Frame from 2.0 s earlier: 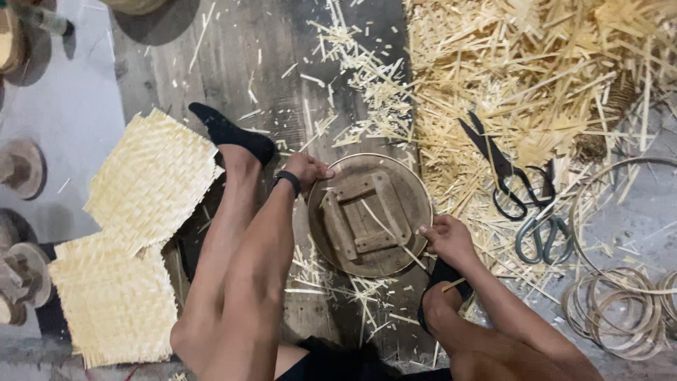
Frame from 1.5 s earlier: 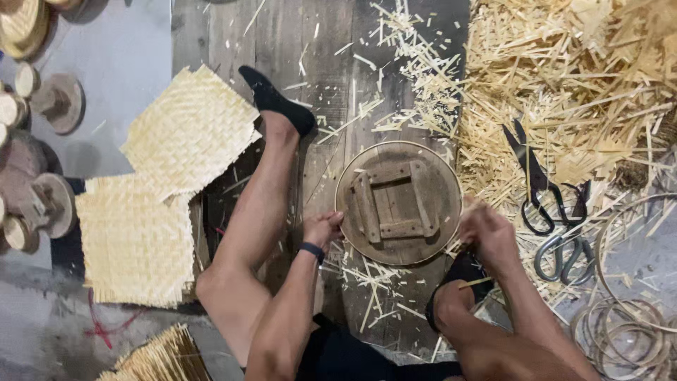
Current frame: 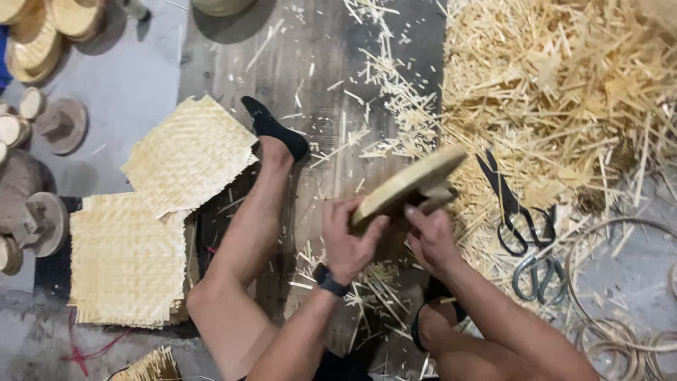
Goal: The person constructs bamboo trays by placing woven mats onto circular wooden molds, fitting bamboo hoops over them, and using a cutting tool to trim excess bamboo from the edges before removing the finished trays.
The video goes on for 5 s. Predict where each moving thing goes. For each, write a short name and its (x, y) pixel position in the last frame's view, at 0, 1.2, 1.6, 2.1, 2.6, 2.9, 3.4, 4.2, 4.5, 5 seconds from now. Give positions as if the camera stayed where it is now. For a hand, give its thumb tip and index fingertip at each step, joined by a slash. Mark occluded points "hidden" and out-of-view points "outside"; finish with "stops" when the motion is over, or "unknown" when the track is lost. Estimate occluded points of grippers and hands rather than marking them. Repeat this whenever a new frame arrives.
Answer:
round wooden mold: (421, 190) (435, 223) (433, 222) hidden hidden hidden hidden hidden hidden hidden
round woven bamboo tray: (407, 182) outside stops
woven bamboo mat: (190, 156) (190, 156) (186, 161) (375, 178) (403, 203) (397, 200) (399, 197) (377, 201) (384, 218) (384, 218)
large bamboo hoop: (629, 284) (629, 284) (629, 284) (629, 284) (629, 284) (629, 284) (629, 284) (653, 267) (619, 249) (424, 245)
left hand: (370, 214)/(356, 207) (308, 147)/(284, 121) (217, 185)/(216, 185) (366, 242)/(374, 231) (350, 211)/(339, 212) (345, 213)/(334, 211) (363, 227)/(354, 220) (322, 214)/(291, 196) (350, 185)/(343, 173) (327, 170)/(338, 186)
right hand: (408, 211)/(405, 202) (484, 226)/(461, 215) (481, 243)/(466, 229) (493, 219)/(479, 228) (461, 225)/(481, 214) (398, 241)/(403, 207) (400, 243)/(403, 214) (585, 286)/(587, 287) (570, 293)/(550, 275) (554, 159)/(529, 186)

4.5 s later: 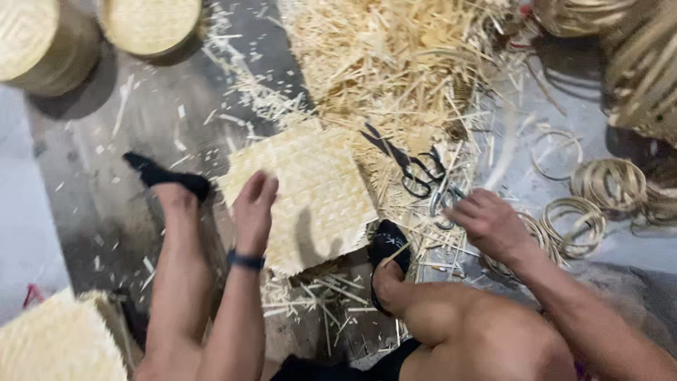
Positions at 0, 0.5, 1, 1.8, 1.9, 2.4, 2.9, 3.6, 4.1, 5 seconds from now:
woven bamboo mat: (299, 199) (299, 199) (299, 199) (299, 199) (299, 199) (303, 184) (311, 178) (317, 178) (314, 169) (322, 179)
large bamboo hoop: (481, 159) (324, 201) (305, 184) (303, 178) (303, 178) (310, 188) (314, 181) (319, 183) (316, 173) (322, 179)
left hand: (267, 180)/(259, 173) (239, 170)/(255, 183) (225, 180)/(236, 194) (233, 201)/(246, 203) (236, 200)/(247, 202) (262, 215)/(256, 197) (265, 204)/(255, 189) (270, 204)/(265, 201) (264, 175)/(255, 168) (308, 119)/(305, 132)
right hand: (471, 213)/(453, 204) (414, 101)/(408, 131) (402, 99)/(406, 140) (386, 146)/(383, 153) (374, 156)/(374, 151) (368, 170)/(371, 161) (370, 165)/(374, 159) (373, 168)/(378, 162) (335, 200)/(342, 165) (321, 122)/(321, 121)

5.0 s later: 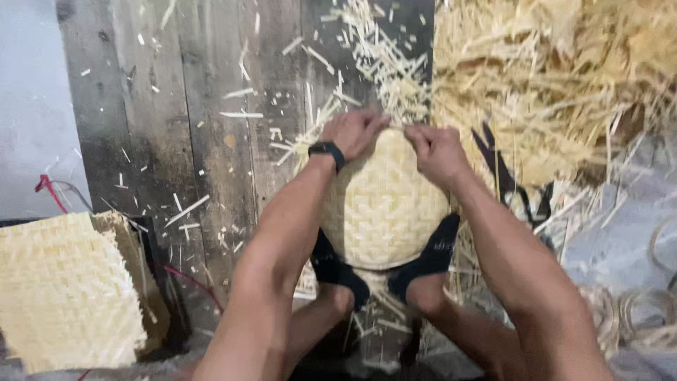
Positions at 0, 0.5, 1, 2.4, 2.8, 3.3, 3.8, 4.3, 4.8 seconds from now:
round wooden mold: hidden hidden hidden hidden hidden (381, 215) (375, 231) (379, 229) (370, 221)
woven bamboo mat: (383, 199) (383, 200) (377, 197) (372, 185) (361, 200) (381, 218) (375, 231) (377, 232) (370, 224)
large bamboo hoop: (383, 199) (383, 200) (377, 197) (373, 187) (361, 200) (381, 218) (375, 231) (377, 232) (370, 224)
large black scissors: (505, 178) (505, 178) (505, 178) (505, 178) (505, 178) (505, 178) (490, 182) (491, 220) (452, 214)
left hand: (386, 116)/(374, 126) (390, 124)/(361, 145) (387, 120)/(359, 141) (269, 205)/(263, 203) (280, 186)/(294, 192) (292, 200)/(299, 193) (371, 185)/(367, 159) (378, 195)/(336, 171) (414, 237)/(355, 196)
right hand: (407, 131)/(404, 125) (437, 149)/(428, 163) (439, 148)/(431, 168) (530, 256)/(536, 236) (442, 190)/(422, 187) (465, 208)/(444, 208) (485, 217)/(515, 197) (475, 248)/(492, 245) (456, 240)/(473, 238)

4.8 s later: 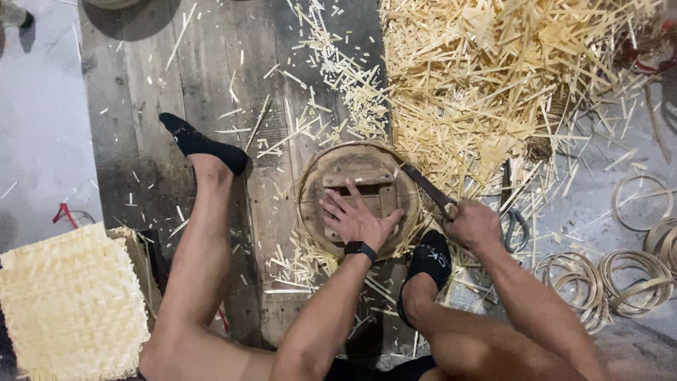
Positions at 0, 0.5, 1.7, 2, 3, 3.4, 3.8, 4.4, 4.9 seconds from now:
round wooden mold: (360, 199) (363, 205) (364, 212) (358, 215) (360, 206) (361, 211) stops
woven bamboo mat: (360, 201) (363, 206) (364, 212) (358, 215) (360, 206) (361, 211) stops
large bamboo hoop: (360, 201) (363, 206) (364, 212) (358, 215) (360, 206) (361, 211) stops
large black scissors: (442, 201) (456, 186) (419, 172) (437, 184) (436, 178) (444, 181) (430, 177) (441, 185) (429, 178)
left hand: (402, 213)/(345, 177) (398, 234)/(355, 181) (389, 249)/(359, 186) (370, 260)/(369, 194) (388, 243)/(376, 190) (385, 237)/(368, 195) (400, 216)/(355, 191) (395, 244)/(372, 199) (378, 257)/(376, 207)
right hand: (446, 221)/(462, 219) (456, 201)/(473, 200) (430, 189)/(456, 185) (452, 193)/(467, 189) (450, 194)/(468, 192) (458, 195)/(475, 199) (445, 192)/(459, 192) (449, 191)/(466, 190) (440, 191)/(464, 186)

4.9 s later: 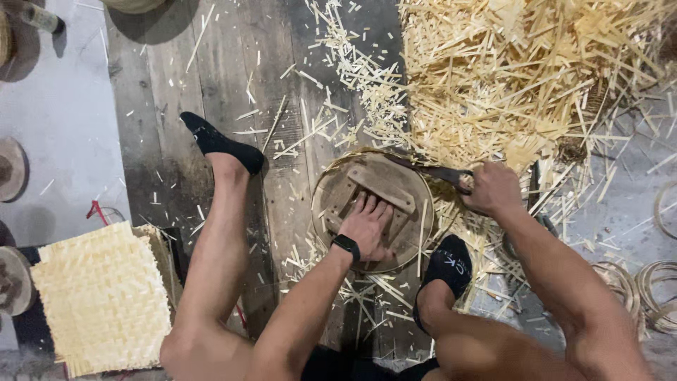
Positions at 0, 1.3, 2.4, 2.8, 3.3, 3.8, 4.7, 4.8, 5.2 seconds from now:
round wooden mold: (372, 211) (369, 205) (366, 211) (369, 211) (358, 209) (363, 211) (374, 214) (373, 210) (366, 201)
woven bamboo mat: (372, 211) (369, 205) (366, 211) (369, 211) (358, 209) (363, 211) (374, 213) (374, 208) (365, 200)
large bamboo hoop: (372, 211) (369, 205) (366, 211) (369, 211) (358, 209) (363, 211) (374, 213) (374, 208) (365, 200)
large black scissors: (444, 175) (454, 175) (422, 166) (492, 175) (491, 180) (531, 139) (494, 165) stops
pile of bamboo scraps: (518, 74) (518, 74) (518, 74) (518, 74) (518, 74) outside (545, 31) stops
left hand: (390, 254)/(388, 203) (400, 243)/(384, 189) (378, 255)/(395, 211) (380, 257)/(400, 218) (387, 239)/(382, 200) (381, 217)/(380, 196) (394, 152)/(385, 149) (370, 145)/(363, 148) (323, 167)/(318, 166)
right hand: (456, 188)/(481, 183) (461, 196)/(483, 192) (444, 185)/(464, 182) (505, 201)/(518, 199) (504, 186)/(522, 189) (513, 159)/(529, 167) (421, 202)/(425, 207) (421, 207)/(426, 207) (420, 214)/(422, 216)

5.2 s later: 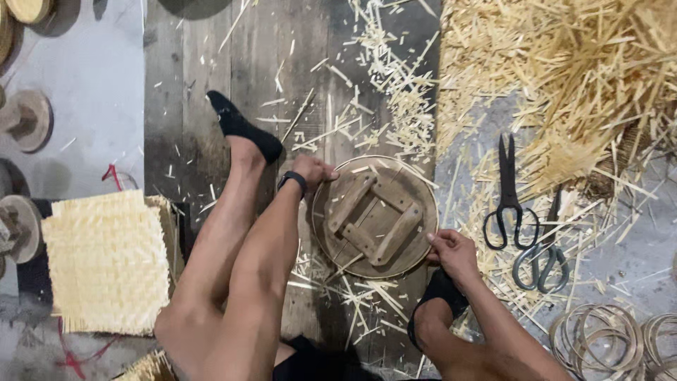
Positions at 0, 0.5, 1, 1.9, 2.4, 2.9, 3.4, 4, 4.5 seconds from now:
round wooden mold: (376, 217) (379, 212) (381, 199) (422, 179) (457, 249) (437, 231) (395, 220) (370, 208) (370, 208)
woven bamboo mat: (376, 217) (378, 212) (380, 200) (410, 167) (356, 172) outside outside outside hidden
woven bamboo mat: (108, 262) (108, 262) (108, 262) (108, 262) (108, 262) (108, 262) (113, 253) (24, 228) (390, 198)
large bamboo hoop: (376, 217) (378, 212) (380, 200) (410, 167) (356, 172) outside outside outside hidden
left hand: (334, 175)/(330, 173) (325, 211)/(322, 215) (362, 252)/(359, 254) (365, 211)/(358, 180) (329, 216)/(337, 215) (331, 132)/(325, 118) (200, 241)/(149, 240) (156, 248)/(136, 227) (329, 199)/(328, 204)
right hand: (429, 236)/(431, 238) (435, 235)/(438, 234) (437, 227)/(441, 227) (410, 201)/(403, 192) (520, 254)/(498, 234) (486, 229)/(462, 211) (458, 242)/(445, 227) (455, 238)/(450, 255) (458, 223)/(464, 219)

